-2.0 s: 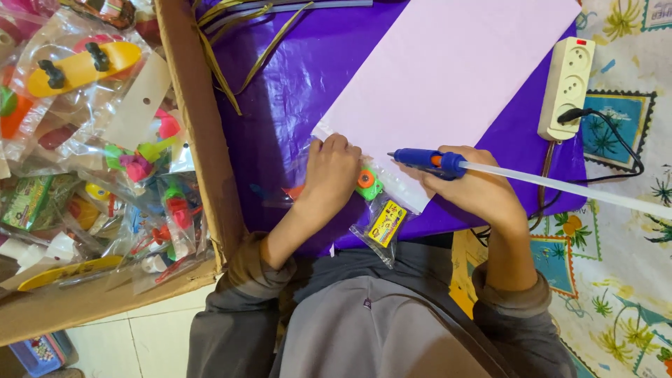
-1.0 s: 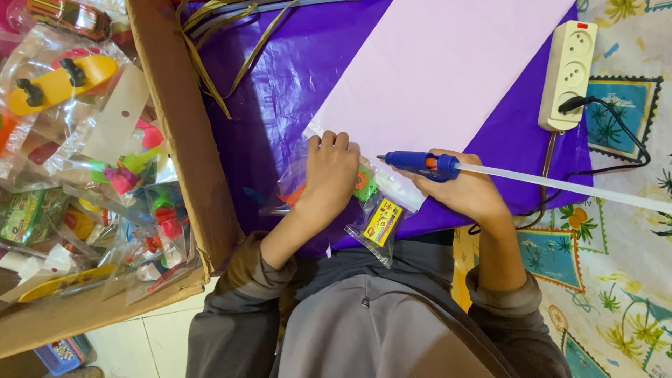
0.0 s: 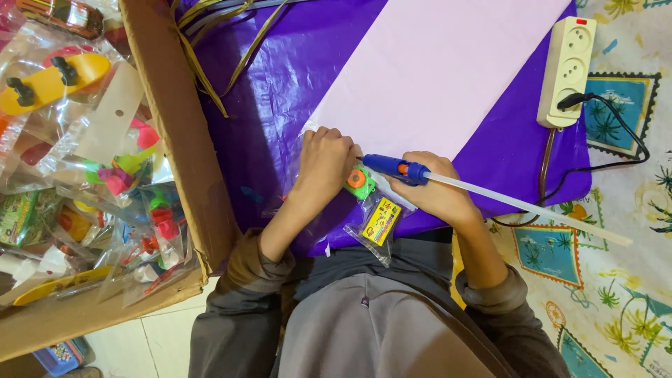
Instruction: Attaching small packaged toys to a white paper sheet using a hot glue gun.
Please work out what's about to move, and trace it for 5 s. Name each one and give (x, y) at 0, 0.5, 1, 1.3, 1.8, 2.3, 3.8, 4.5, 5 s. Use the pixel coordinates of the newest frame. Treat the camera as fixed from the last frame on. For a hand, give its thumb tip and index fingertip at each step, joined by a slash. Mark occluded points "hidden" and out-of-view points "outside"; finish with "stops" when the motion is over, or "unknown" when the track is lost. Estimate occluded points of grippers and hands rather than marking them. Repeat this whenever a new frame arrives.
blue hot glue gun: (398, 169) (397, 168) (396, 167) (390, 160) (415, 156) (440, 165) (448, 152) stops
clear packet with red toy horn: (289, 193) (289, 193) (289, 193) (289, 193) (291, 195) (297, 193) (303, 190) (291, 197) (292, 196)
left hand: (351, 153)/(348, 151) (352, 152)/(349, 151) (352, 151)/(349, 150) (353, 151)/(349, 150) (353, 152)/(349, 152) (355, 166)/(351, 161) (364, 169)/(360, 158) (340, 154)/(338, 153) (341, 153)/(337, 150)
right hand: (389, 178)/(400, 180) (389, 177)/(400, 182) (390, 179)/(400, 183) (384, 177)/(404, 180) (406, 176)/(422, 170) (427, 180)/(442, 175) (478, 177)/(461, 138) (374, 176)/(353, 159) (385, 174)/(360, 158)

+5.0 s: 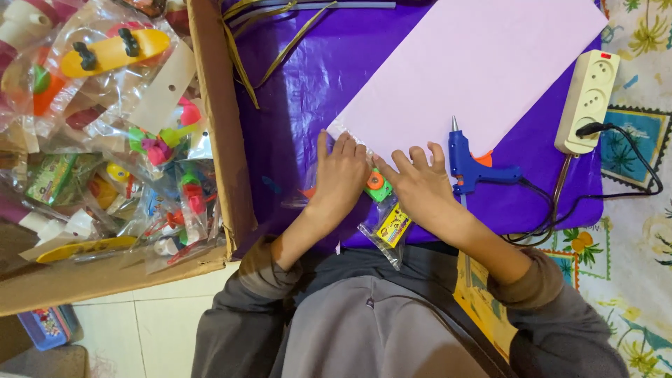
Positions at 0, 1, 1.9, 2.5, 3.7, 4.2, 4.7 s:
clear packet of pink, blue and green toys: (192, 192) (192, 192) (192, 192) (192, 192) (196, 200) (224, 189) (189, 211)
clear packet with red toy horn: (308, 193) (305, 194) (331, 200) hidden (318, 197) stops
left hand: (361, 156)/(358, 153) (360, 156)/(351, 139) (348, 142)/(347, 140) (352, 146)/(347, 139) (93, 311)/(136, 276) (146, 291)/(163, 282) (143, 292)/(159, 280)
right hand: (401, 180)/(380, 162) (406, 181)/(379, 166) (392, 177)/(377, 170) (376, 161)/(357, 147) (186, 214)/(151, 217) (217, 210)/(214, 202) (170, 260)/(162, 255)

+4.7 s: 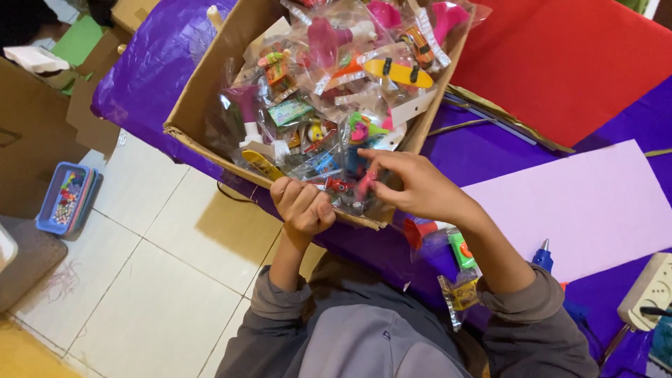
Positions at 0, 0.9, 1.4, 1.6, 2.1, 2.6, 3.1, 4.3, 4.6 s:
blue hot glue gun: (543, 262) (543, 262) (543, 262) (543, 262) (552, 267) (526, 215) (500, 212) (493, 212) (492, 212)
clear packet of pink, blue and green toys: (361, 176) (497, 214) (461, 223) (442, 203) (436, 205) (423, 221) (425, 226) stops
left hand: (326, 204)/(321, 207) (494, 219)/(496, 200) (481, 203)/(474, 177) (459, 174)/(456, 170) (462, 175)/(452, 165) (456, 190)/(457, 186) stops
right hand: (374, 192)/(369, 186) (527, 216)/(518, 216) (531, 252)/(524, 245) (572, 295)/(577, 267) (559, 294)/(567, 264) (509, 213)/(514, 212) (494, 215)/(500, 214) (487, 214)/(495, 215) (487, 214)/(496, 217)

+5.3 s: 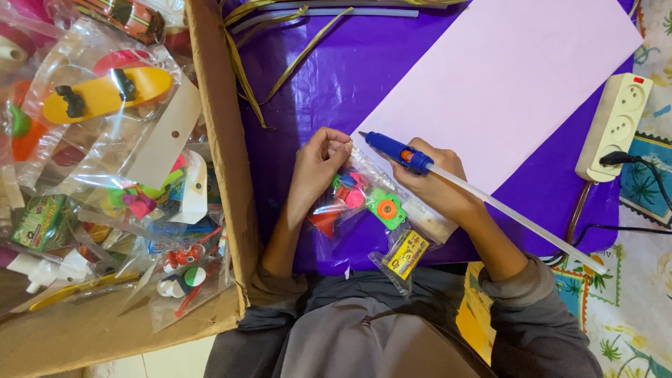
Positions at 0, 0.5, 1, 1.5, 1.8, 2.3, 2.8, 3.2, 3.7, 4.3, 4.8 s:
blue hot glue gun: (400, 153) (387, 162) (417, 167) (405, 152) (403, 156) (394, 145) (394, 138) (393, 138) (395, 138) (393, 142) (423, 145)
clear packet of pink, blue and green toys: (350, 189) (351, 186) (349, 190) (366, 182) (375, 181) (364, 169) (363, 168) (365, 169) (369, 171) (372, 174) (378, 174)
left hand: (348, 149)/(349, 141) (347, 152)/(348, 140) (343, 147)/(342, 136) (357, 145)/(355, 128) (356, 149)/(358, 138) (348, 138)/(348, 131) (347, 144)/(358, 132) (345, 145)/(354, 142) (356, 157)/(366, 141) (365, 160)/(365, 141) (392, 176)/(366, 144)
right hand: (397, 164)/(408, 164) (380, 159)/(404, 154) (397, 166)/(407, 154) (384, 158)/(389, 153) (390, 163)/(394, 155) (381, 157)/(387, 150) (383, 154)/(389, 145) (382, 154)/(389, 144) (383, 154)/(390, 143) (384, 156)/(391, 144) (390, 158)/(397, 144)

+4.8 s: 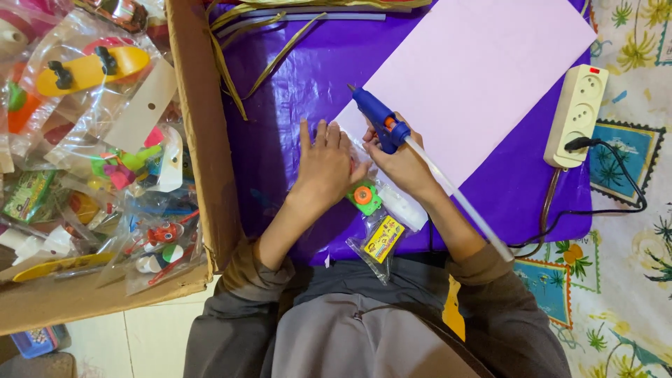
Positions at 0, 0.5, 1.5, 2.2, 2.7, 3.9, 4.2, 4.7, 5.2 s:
blue hot glue gun: (383, 121) (415, 113) (386, 152) (379, 150) (381, 149) (379, 143) (371, 141) (395, 133) (430, 152)
clear packet of pink, blue and green toys: (355, 163) (354, 153) (342, 145) (342, 142) (342, 143) (343, 146) (342, 146) (345, 151) (361, 161)
left hand: (368, 163)/(343, 135) (355, 147)/(343, 138) (333, 124)/(335, 138) (335, 124)/(333, 137) (335, 124)/(333, 137) (336, 126)/(332, 138) (336, 128)/(335, 136) (341, 134)/(346, 134) (353, 164)/(348, 141)
right hand: (363, 144)/(368, 130) (392, 133)/(393, 135) (380, 167)/(383, 160) (378, 164)/(384, 168) (377, 168)/(387, 170) (374, 159)/(393, 160) (363, 151)/(383, 158) (394, 162)/(407, 171) (410, 166)/(416, 177)

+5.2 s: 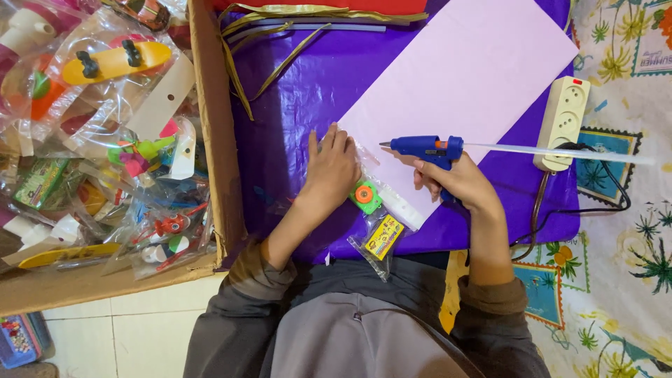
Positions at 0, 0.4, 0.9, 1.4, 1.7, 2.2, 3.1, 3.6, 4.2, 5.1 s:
blue hot glue gun: (428, 149) (435, 153) (432, 162) (393, 160) (391, 158) (391, 158) (396, 159) (387, 147) (408, 137) (442, 156)
clear packet of pink, blue and green toys: (361, 161) (365, 161) (358, 151) (352, 150) (352, 149) (352, 149) (354, 151) (353, 149) (354, 149) (370, 164)
left hand: (354, 164)/(349, 142) (359, 164)/(351, 143) (356, 143)/(349, 147) (352, 135)/(344, 147) (350, 135)/(344, 146) (350, 135)/(344, 145) (351, 135)/(345, 145) (352, 136)/(345, 146) (351, 140)/(352, 135) (362, 159)/(354, 145)
right hand: (409, 163)/(415, 174) (421, 162)/(413, 161) (411, 167)/(413, 168) (384, 169)/(393, 162) (382, 168)/(393, 164) (381, 168)/(395, 163) (387, 168)/(403, 167) (380, 159)/(395, 164) (398, 156)/(420, 154) (423, 170)/(432, 165)

